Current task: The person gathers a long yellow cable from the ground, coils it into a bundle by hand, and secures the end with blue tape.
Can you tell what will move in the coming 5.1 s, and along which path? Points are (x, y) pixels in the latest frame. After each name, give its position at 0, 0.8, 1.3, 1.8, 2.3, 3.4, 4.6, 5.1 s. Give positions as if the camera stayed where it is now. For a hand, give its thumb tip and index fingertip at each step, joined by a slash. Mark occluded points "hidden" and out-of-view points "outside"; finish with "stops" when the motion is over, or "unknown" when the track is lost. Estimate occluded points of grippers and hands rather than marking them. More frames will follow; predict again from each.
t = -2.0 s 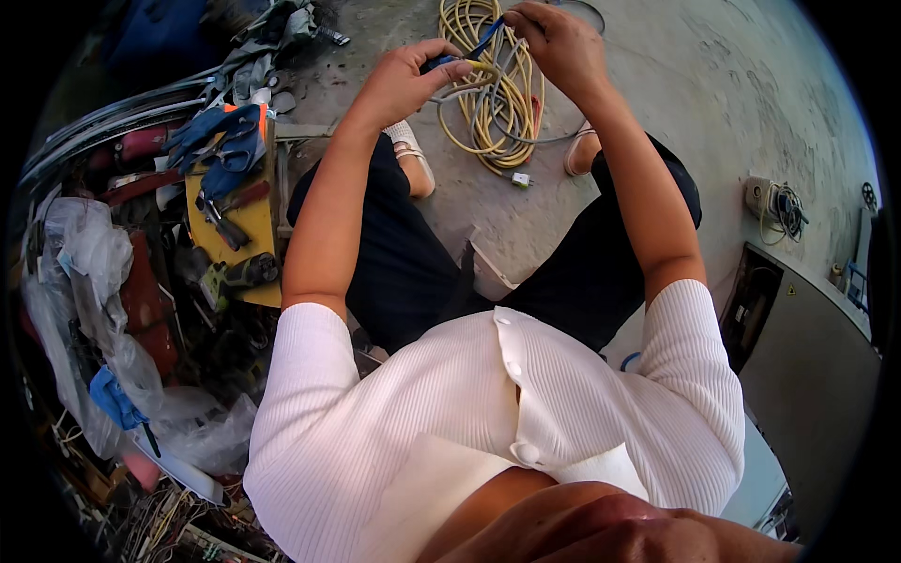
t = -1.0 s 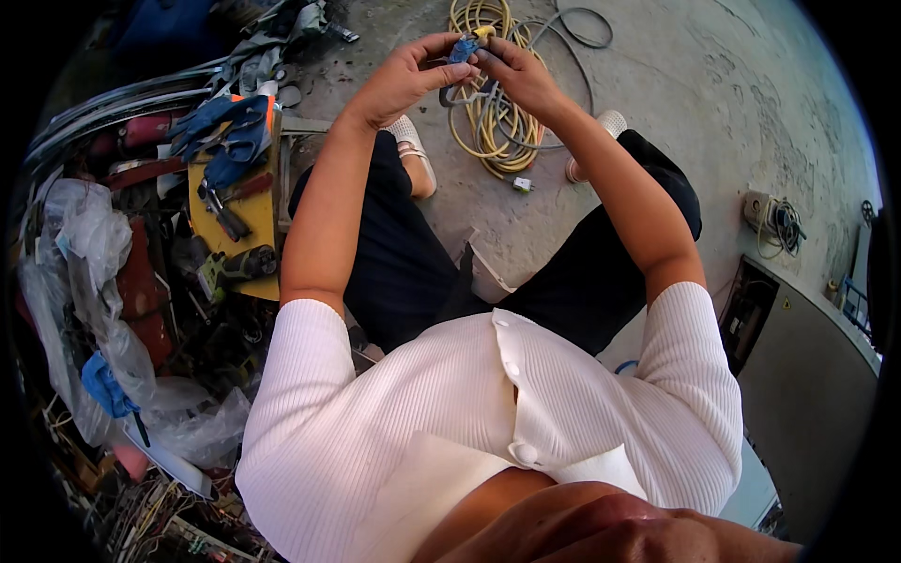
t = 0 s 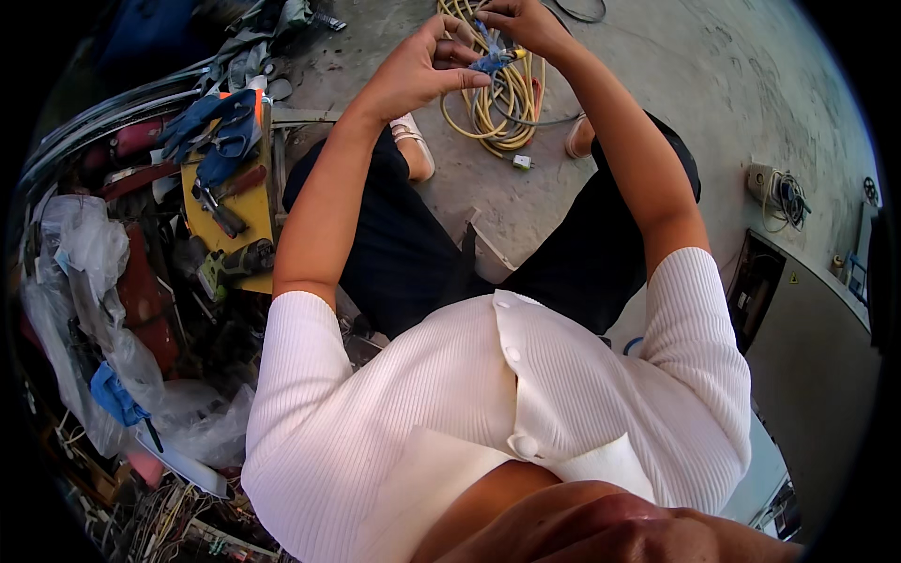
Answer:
yellow and grey cable with blue-taped splice: (490, 63) (445, 21) (430, 5) (387, 6) (383, 14) (446, 10) (476, 46) (481, 54)
strip of blue tape: (484, 31) (476, 22) (469, 15) (449, 69) (512, 65) (499, 186) stops
left hand: (481, 76)/(475, 42) (439, 29)/(449, 23) (424, 24)/(430, 1) (385, 19)/(385, 14) (369, 13)/(396, 5) (436, 12)/(443, 4) (465, 37)/(476, 29) (470, 51)/(487, 43)
right hand: (484, 9)/(483, 6) (451, 39)/(445, 30) (485, 17)/(480, 20) (475, 59)/(469, 54) (533, 66)/(524, 69) (474, 27)/(479, 18) (476, 36)/(450, 56) (480, 50)/(464, 62)

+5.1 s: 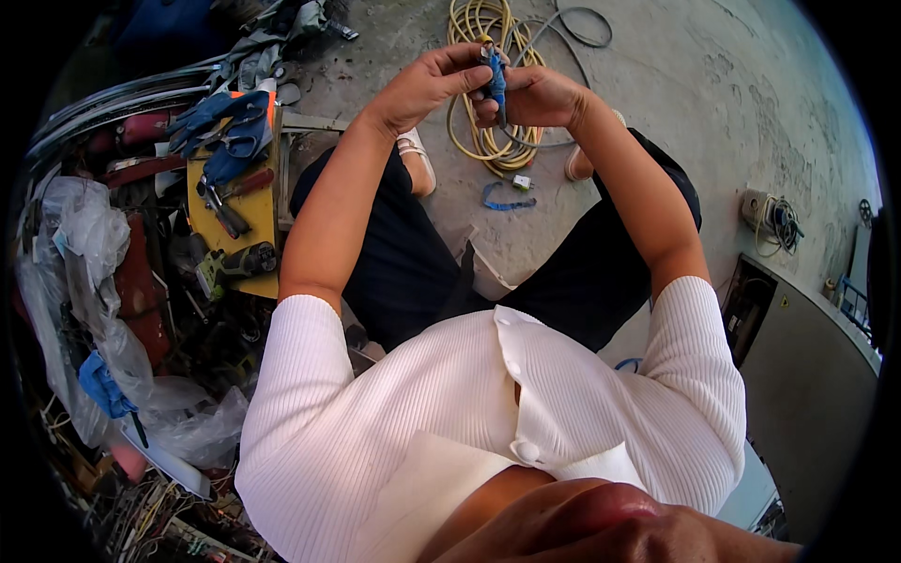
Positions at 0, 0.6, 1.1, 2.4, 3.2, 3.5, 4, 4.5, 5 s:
yellow and grey cable with blue-taped splice: (496, 76) (471, 41) (444, 37) (461, 45) (474, 51) (484, 63) (464, 47) (435, 33) (474, 48)
long crumpled strip of blue tape: hidden hidden hidden hidden (472, 85) (472, 95) (490, 46) (445, 61) (471, 69)
left hand: (485, 72)/(502, 65) (465, 42)/(470, 38) (426, 32)/(430, 32) (445, 37)/(448, 39) (457, 39)/(462, 35) (476, 54)/(488, 50) (457, 39)/(460, 37) (416, 29)/(416, 31) (462, 36)/(467, 31)
right hand: (495, 72)/(478, 83) (505, 28)/(507, 39) (472, 88)/(472, 82) (499, 37)/(505, 36) (497, 43)/(486, 56) (482, 77)/(461, 94) (502, 36)/(509, 34) (472, 105)/(460, 94) (487, 47)/(471, 66)

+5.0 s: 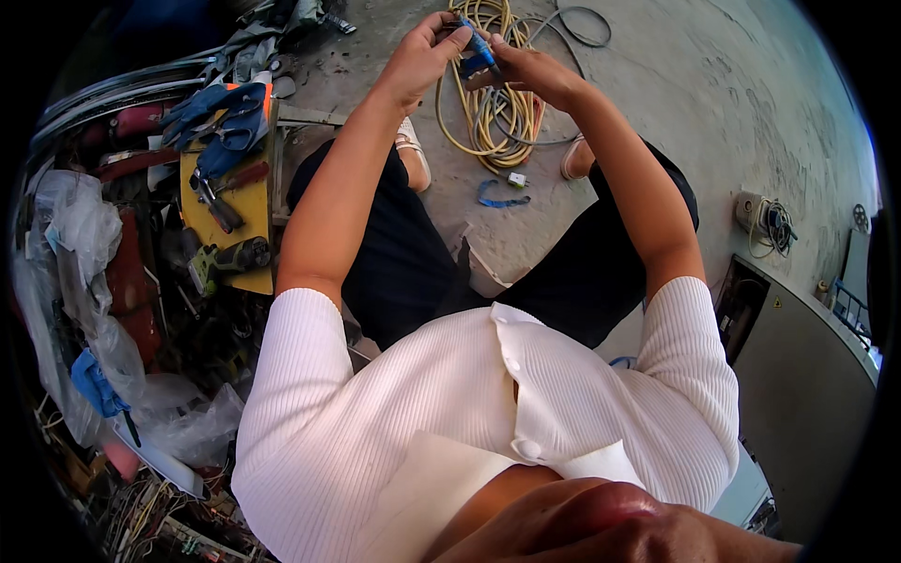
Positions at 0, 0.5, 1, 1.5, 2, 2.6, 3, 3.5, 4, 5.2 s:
yellow and grey cable with blue-taped splice: (477, 44) (489, 54) (476, 48) (465, 42) (469, 42) (484, 55) (477, 49) (456, 41) (484, 50) (456, 39)
long crumpled strip of blue tape: (473, 65) (471, 84) (496, 35) (463, 81) (466, 67) (493, 46) (506, 37) (460, 62) (483, 65) (446, 64)
left hand: (466, 31)/(472, 26) (483, 46)/(492, 37) (470, 38)/(477, 32) (451, 34)/(455, 34) (453, 31)/(460, 29) (475, 44)/(487, 41) (471, 41)/(476, 40) (440, 31)/(447, 35) (473, 38)/(479, 34) (442, 25)/(448, 28)
right hand: (491, 43)/(473, 62) (479, 60)/(462, 81) (491, 43)/(486, 49) (472, 92)/(464, 84) (497, 40)/(492, 32) (492, 49)/(477, 60) (513, 23)/(506, 25) (472, 107)/(456, 102) (493, 46)/(474, 59) (477, 80)/(458, 61)

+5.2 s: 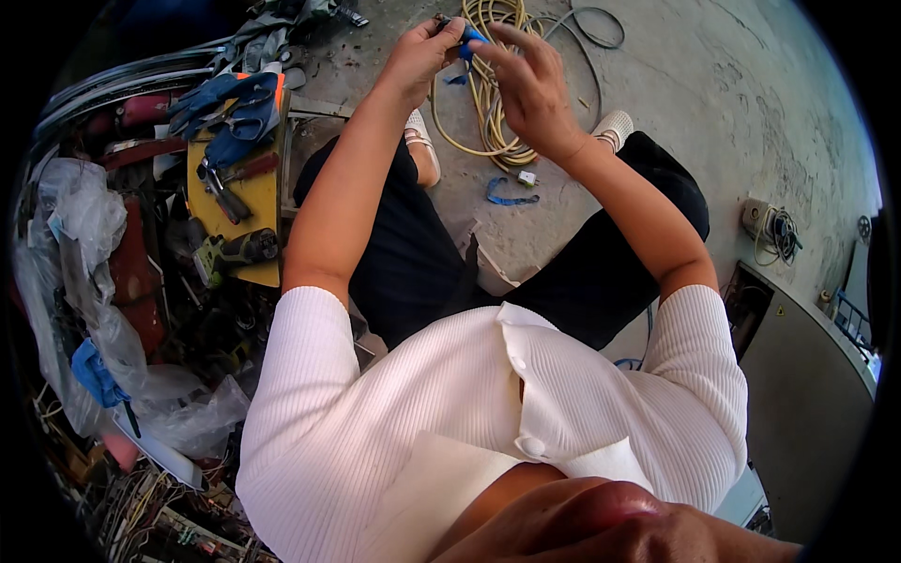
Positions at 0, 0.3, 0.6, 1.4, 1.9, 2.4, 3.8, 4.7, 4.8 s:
yellow and grey cable with blue-taped splice: (472, 35) (501, 49) (507, 52) (455, 25) (456, 19) (512, 58) (413, 15) (517, 67) (517, 68)
long crumpled strip of blue tape: (462, 61) (482, 65) (476, 70) (459, 86) (454, 47) hidden (450, 60) (514, 42) (520, 41)
left hand: (458, 20)/(463, 24) (493, 37)/(494, 34) (499, 41)/(500, 39) (440, 15)/(442, 21) (437, 8)/(443, 12) (507, 45)/(511, 43) (398, 9)/(402, 13) (519, 50)/(514, 47) (521, 51)/(515, 46)
right hand: (493, 78)/(474, 58) (512, 34)/(482, 56) (518, 31)/(506, 35) (488, 115)/(473, 106) (524, 48)/(508, 27) (512, 37)/(488, 52) (487, 123)/(469, 89) (514, 46)/(491, 54) (517, 44)/(500, 46)

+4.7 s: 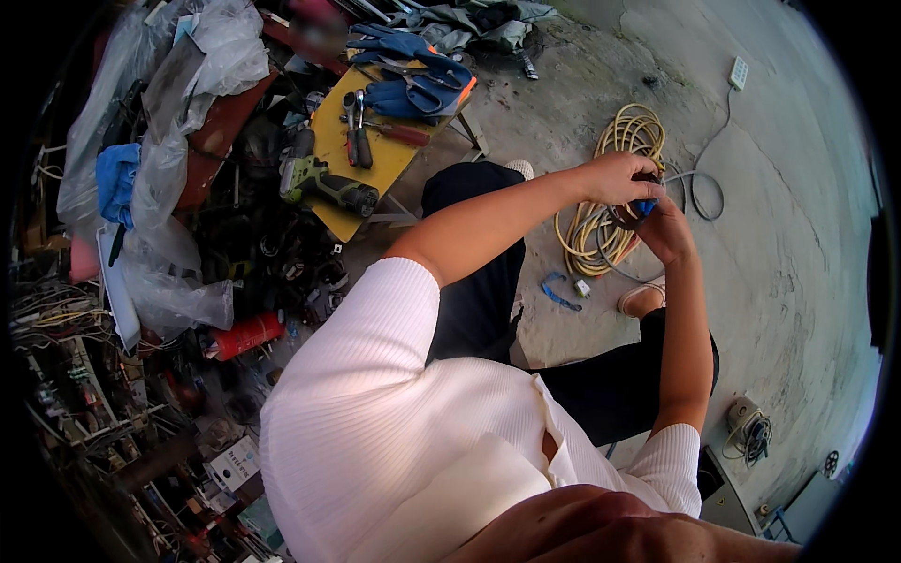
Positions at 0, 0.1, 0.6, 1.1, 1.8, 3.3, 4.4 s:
yellow and grey cable with blue-taped splice: (646, 203) (645, 204) (656, 193) (629, 169) (597, 114) (636, 193) (656, 166)
long crumpled strip of blue tape: (659, 185) (662, 186) (673, 189) (676, 194) (607, 172) (691, 192) (628, 202)
left hand: (660, 194)/(655, 188) (660, 195)/(656, 187) (658, 192)/(651, 188) (635, 153)/(630, 161) (588, 100)/(592, 107) (640, 180)/(637, 185) (641, 171)/(648, 165)
right hand: (652, 186)/(631, 180) (655, 185)/(640, 177) (691, 179)/(697, 178) (632, 213)/(638, 205) (561, 275)/(549, 248) (661, 192)/(679, 167) (645, 179)/(642, 177)

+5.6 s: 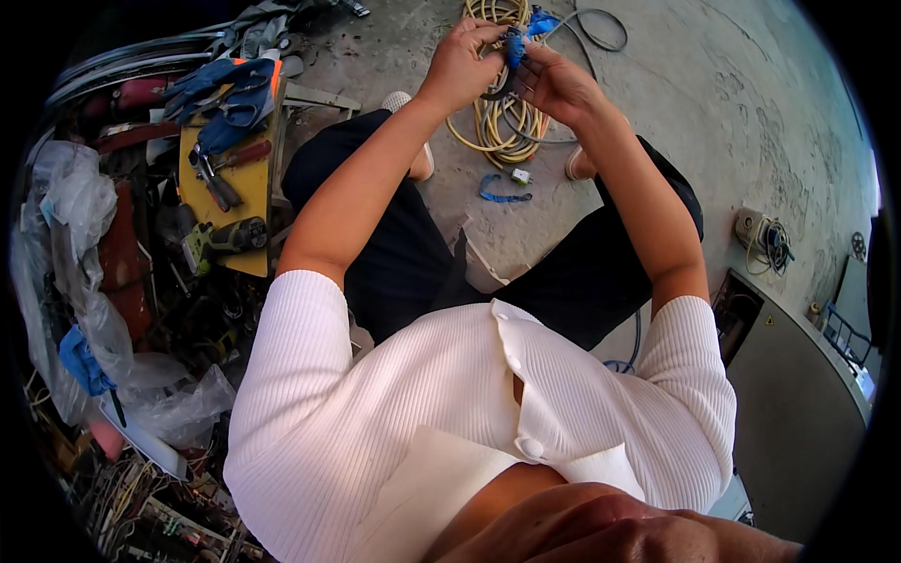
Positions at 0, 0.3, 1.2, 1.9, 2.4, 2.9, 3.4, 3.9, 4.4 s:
yellow and grey cable with blue-taped splice: (514, 49) (509, 46) (530, 73) (485, 37) (506, 37) (519, 42) (545, 85) (499, 38) (519, 44)
long crumpled strip of blue tape: (541, 24) (551, 27) (550, 29) (588, 64) (499, 221) stops
left hand: (507, 51)/(509, 28) (506, 34)/(510, 30) (524, 90)/(515, 84) (492, 42)/(499, 36) (495, 51)/(500, 41) (506, 50)/(514, 43) (522, 88)/(525, 73) (492, 51)/(493, 49) (507, 53)/(512, 55)
right hand: (528, 38)/(516, 43) (541, 29)/(532, 32) (543, 31)/(556, 37) (597, 81)/(601, 75) (533, 98)/(522, 89) (527, 55)/(523, 56) (567, 44)/(569, 42) (549, 52)/(541, 50) (527, 58)/(523, 54)

